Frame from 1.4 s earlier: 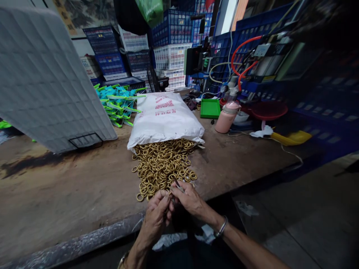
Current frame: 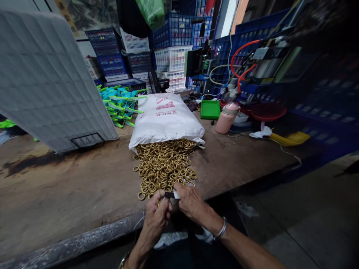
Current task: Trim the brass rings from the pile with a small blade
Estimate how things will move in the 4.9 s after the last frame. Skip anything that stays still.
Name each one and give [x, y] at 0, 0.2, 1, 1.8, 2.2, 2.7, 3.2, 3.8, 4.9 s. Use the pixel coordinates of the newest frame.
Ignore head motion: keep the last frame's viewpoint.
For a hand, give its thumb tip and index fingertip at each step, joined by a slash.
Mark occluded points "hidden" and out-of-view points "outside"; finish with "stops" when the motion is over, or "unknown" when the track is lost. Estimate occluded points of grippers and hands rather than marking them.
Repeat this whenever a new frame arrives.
small blade with white-wrapped handle: [173, 195] [189, 178] [176, 187] [181, 194] [182, 200] [180, 208] [178, 208] [183, 201] [200, 186]
bunch of brass rings: hidden [159, 216] [151, 223] hidden hidden hidden hidden [170, 233] hidden
brass ring: hidden [181, 198] [178, 200] [172, 208] [176, 214] hidden hidden [186, 221] hidden
left hand: [170, 196]/[169, 202] [169, 203]/[170, 207] [152, 205]/[154, 210] [170, 200]/[172, 205] [175, 206]/[176, 209] [175, 205]/[174, 209] [175, 205]/[174, 212] [180, 222]/[177, 231] unknown
right hand: [182, 196]/[176, 193] [191, 183]/[186, 181] [181, 191]/[178, 190] [174, 196]/[178, 209] [175, 200]/[179, 206] [185, 211]/[179, 210] [187, 212]/[179, 207] [193, 208]/[185, 204] [196, 186]/[196, 188]

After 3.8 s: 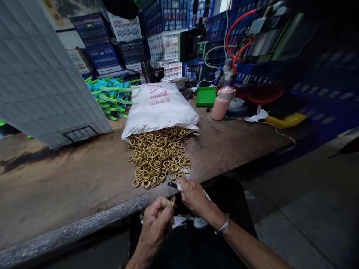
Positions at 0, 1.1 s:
small blade with white-wrapped handle: [176, 186] [193, 171]
right hand: [186, 192]/[179, 188] [189, 171]/[189, 173]

